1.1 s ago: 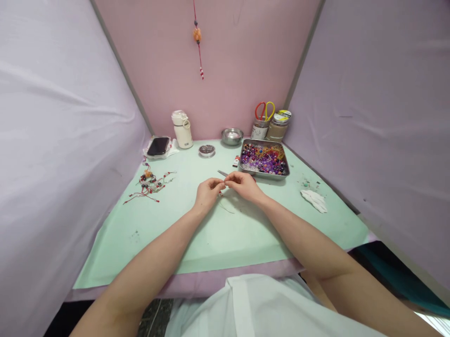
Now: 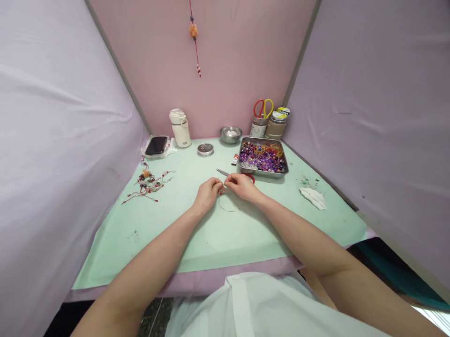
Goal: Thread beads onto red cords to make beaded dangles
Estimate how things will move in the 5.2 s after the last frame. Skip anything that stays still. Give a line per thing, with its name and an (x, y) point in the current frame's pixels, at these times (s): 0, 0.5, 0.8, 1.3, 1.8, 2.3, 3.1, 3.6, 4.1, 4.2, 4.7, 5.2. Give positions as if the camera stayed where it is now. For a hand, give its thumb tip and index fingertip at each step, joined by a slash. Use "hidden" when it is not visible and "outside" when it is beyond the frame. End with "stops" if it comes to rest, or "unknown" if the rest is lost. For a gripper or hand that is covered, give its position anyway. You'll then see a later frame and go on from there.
left hand: (222, 183)/(223, 188) (224, 187)/(223, 186) (221, 187)/(224, 182) (221, 186)/(224, 182) (218, 185)/(222, 179) (221, 182)/(219, 178) (226, 180)/(220, 180) (226, 179)/(223, 182) (227, 179)/(225, 183) (227, 180)/(225, 183) (225, 180)/(224, 182) (227, 182)/(226, 187)
right hand: (225, 183)/(225, 186) (225, 183)/(225, 186) (225, 184)/(225, 186) (225, 183)/(225, 185) (227, 182)/(226, 184) (226, 181)/(226, 183) (224, 178)/(224, 179) (225, 177)/(224, 178) (224, 176)/(225, 178) (224, 176)/(225, 178) (225, 174)/(225, 176) (223, 179)/(224, 181)

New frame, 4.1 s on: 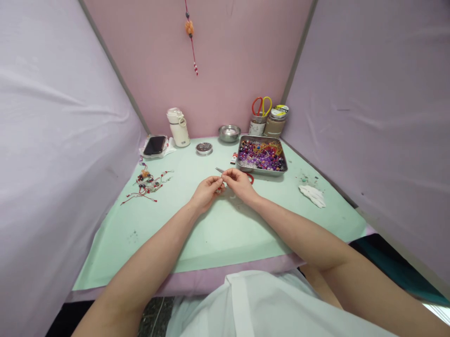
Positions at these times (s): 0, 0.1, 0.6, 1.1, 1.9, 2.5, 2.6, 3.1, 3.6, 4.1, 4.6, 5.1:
left hand: (226, 179)/(224, 183) (225, 179)/(224, 182) (223, 179)/(223, 182) (226, 181)/(225, 186) (222, 188)/(221, 192) (225, 180)/(224, 183) (224, 179)/(224, 183) (223, 177)/(221, 181) (222, 177)/(219, 183) (224, 179)/(222, 182) (225, 179)/(224, 181) (227, 180)/(226, 183)
right hand: (223, 175)/(223, 177) (223, 176)/(223, 177) (223, 173)/(224, 175) (222, 178)/(223, 180) (223, 187)/(221, 188) (225, 178)/(224, 180) (225, 177)/(224, 179) (229, 173)/(225, 174) (224, 178)/(222, 180) (225, 180)/(225, 180) (225, 187)/(231, 185) (225, 176)/(227, 176)

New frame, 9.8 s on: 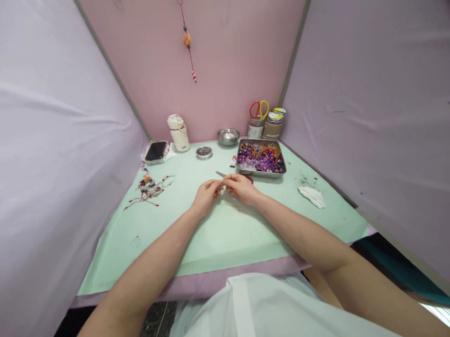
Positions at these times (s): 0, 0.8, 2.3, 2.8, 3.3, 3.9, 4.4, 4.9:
left hand: (222, 181)/(223, 185) (219, 179)/(217, 183) (225, 184)/(216, 181) (224, 186)/(217, 181) (219, 193)/(219, 184) (219, 188)/(214, 182) (223, 185)/(214, 181) (223, 183)/(214, 181)

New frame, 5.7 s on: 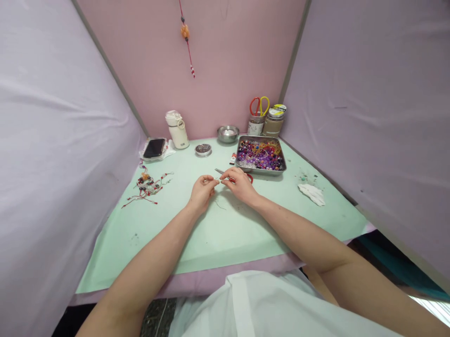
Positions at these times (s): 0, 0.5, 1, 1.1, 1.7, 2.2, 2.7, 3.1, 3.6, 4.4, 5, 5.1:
left hand: (221, 180)/(212, 178) (220, 180)/(213, 177) (220, 179)/(212, 177) (221, 179)/(213, 178) (224, 181)/(216, 178) (221, 179)/(214, 177) (222, 180)/(215, 177) (221, 179)/(213, 178) (221, 179)/(214, 176) (222, 179)/(220, 180) stops

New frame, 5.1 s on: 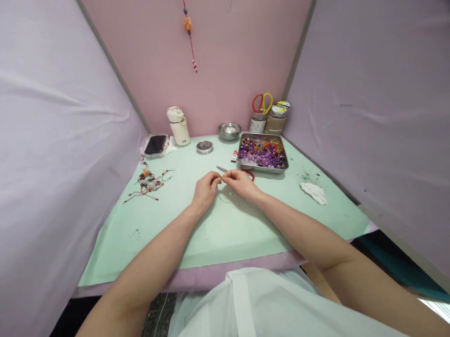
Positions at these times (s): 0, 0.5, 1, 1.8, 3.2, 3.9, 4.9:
thin cord with red and white beads: (220, 183) (219, 182) (219, 182) (217, 179) (218, 197) (219, 194) (206, 191)
right hand: (222, 178)/(224, 181) (221, 177)/(222, 178) (220, 177)/(222, 179) (219, 176)/(222, 179) (225, 172)/(223, 172) (226, 190)/(226, 193) (237, 178)/(236, 184)

